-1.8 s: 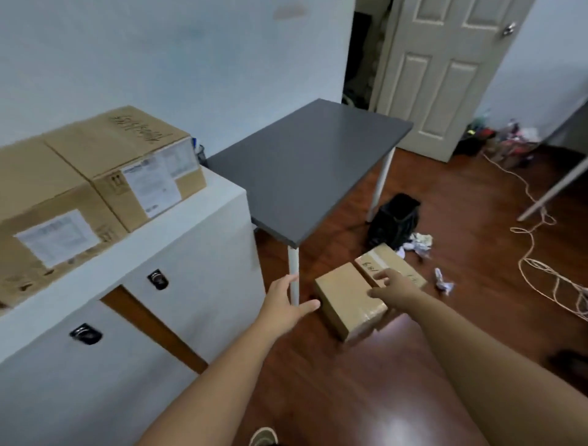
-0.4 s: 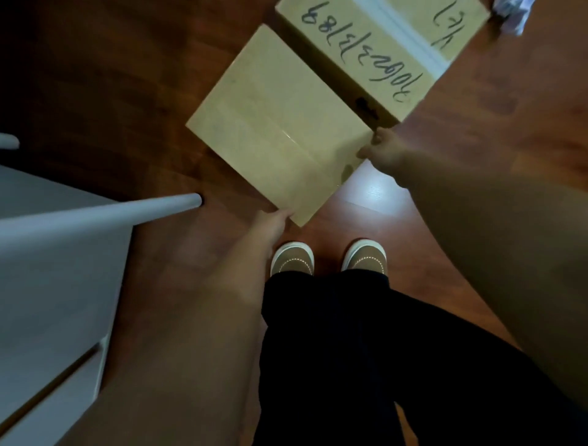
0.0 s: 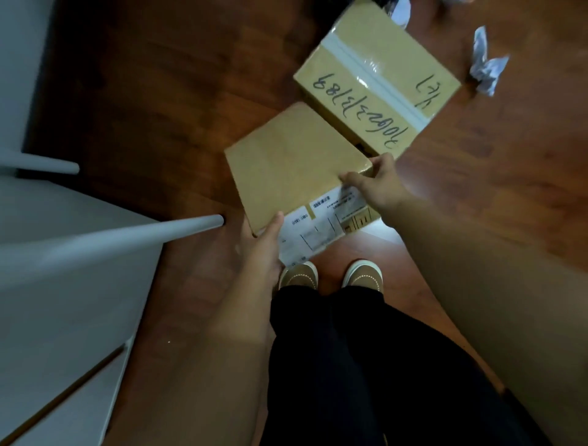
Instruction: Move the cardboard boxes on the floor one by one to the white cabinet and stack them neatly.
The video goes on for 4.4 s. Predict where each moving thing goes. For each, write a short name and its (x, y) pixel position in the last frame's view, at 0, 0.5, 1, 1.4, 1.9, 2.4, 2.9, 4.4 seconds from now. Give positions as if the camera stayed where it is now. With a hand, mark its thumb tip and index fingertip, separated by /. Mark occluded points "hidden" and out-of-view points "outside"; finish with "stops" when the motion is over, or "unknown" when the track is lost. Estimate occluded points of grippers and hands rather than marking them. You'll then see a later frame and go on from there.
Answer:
cardboard box with white tape and handwriting: (377, 81) (377, 81) (377, 81) (377, 81) (377, 81) (377, 81) (377, 81) (383, 62)

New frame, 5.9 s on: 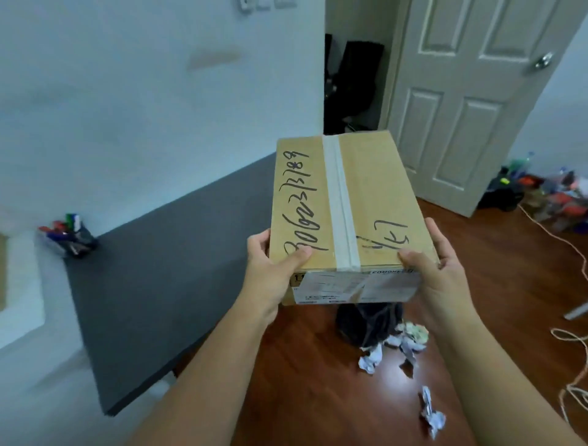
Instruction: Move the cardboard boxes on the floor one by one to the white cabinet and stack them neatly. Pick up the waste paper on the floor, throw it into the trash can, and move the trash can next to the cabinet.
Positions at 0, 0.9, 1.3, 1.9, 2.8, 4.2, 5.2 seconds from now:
cardboard box with white tape and handwriting: (347, 216) outside outside outside hidden hidden hidden
trash can with black liner: (369, 322) (369, 322) (369, 322) (369, 322) (369, 322) (369, 322) (378, 285)
crumpled white paper: (432, 414) (432, 414) (432, 414) (432, 414) (432, 414) (442, 373) (388, 275)
crumpled white paper: (370, 360) (370, 360) (370, 360) (370, 360) (370, 360) (401, 352) (376, 284)
left hand: (309, 249)/(279, 232) outside outside (22, 243)/(28, 210) (371, 299)/(371, 290) (399, 350)/(409, 344) (362, 275)/(356, 270)
right hand: (399, 254)/(424, 218) outside outside (125, 230)/(146, 223) (445, 331)/(461, 316) (433, 372)/(434, 372) (400, 286)/(410, 280)

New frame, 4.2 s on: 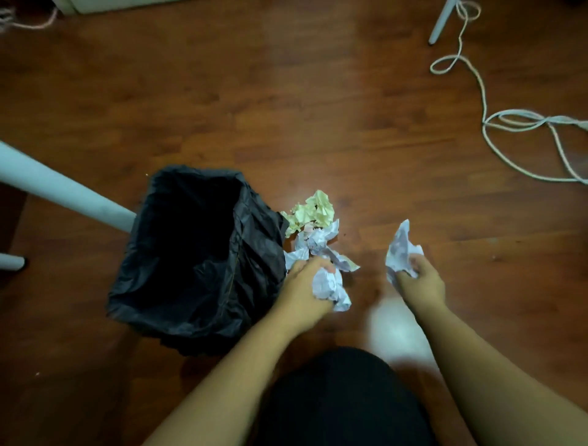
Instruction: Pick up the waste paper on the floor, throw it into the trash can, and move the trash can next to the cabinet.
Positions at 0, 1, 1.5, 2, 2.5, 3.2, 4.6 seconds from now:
trash can with black liner: (198, 257) (196, 205) (192, 195) stops
crumpled white paper: (401, 253) (205, 166) (205, 166) (205, 166) (205, 166) (205, 166) hidden
crumpled white paper: (331, 288) (194, 206) (194, 206) (194, 206) (194, 206) hidden hidden
crumpled white paper: (296, 256) (296, 256) (296, 256) (302, 317) (300, 288) (162, 211) (162, 211)
crumpled white paper: (323, 244) (323, 244) (323, 244) (342, 276) (313, 241) (191, 183) (191, 183)
small crumpled yellow paper: hidden (280, 307) (280, 307) (280, 307) (276, 306) (154, 224) hidden
crumpled yellow paper ball: (296, 219) (296, 219) (296, 219) (296, 219) (296, 219) (296, 219) (314, 250)
crumpled pale yellow paper: (317, 209) (317, 209) (317, 209) (317, 209) (317, 209) (317, 209) (296, 167)
left hand: (330, 299)/(338, 274) (131, 222)/(114, 218) (282, 315)/(297, 267) (309, 360)/(296, 328) (275, 306)/(276, 301) (243, 203)/(244, 189) (302, 253)/(308, 247)
right hand: (396, 271)/(397, 266) (232, 171)/(244, 139) (322, 269)/(319, 230) (338, 287)/(340, 269) (316, 251)/(310, 235) (254, 108)/(243, 102) (303, 167)/(300, 151)

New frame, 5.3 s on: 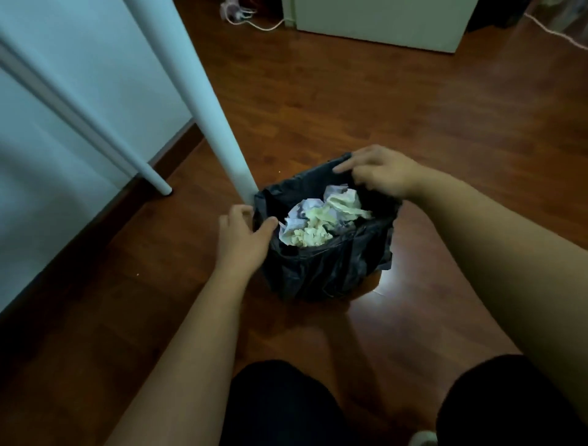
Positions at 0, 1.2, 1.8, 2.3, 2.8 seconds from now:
trash can with black liner: (326, 230) hidden hidden hidden outside

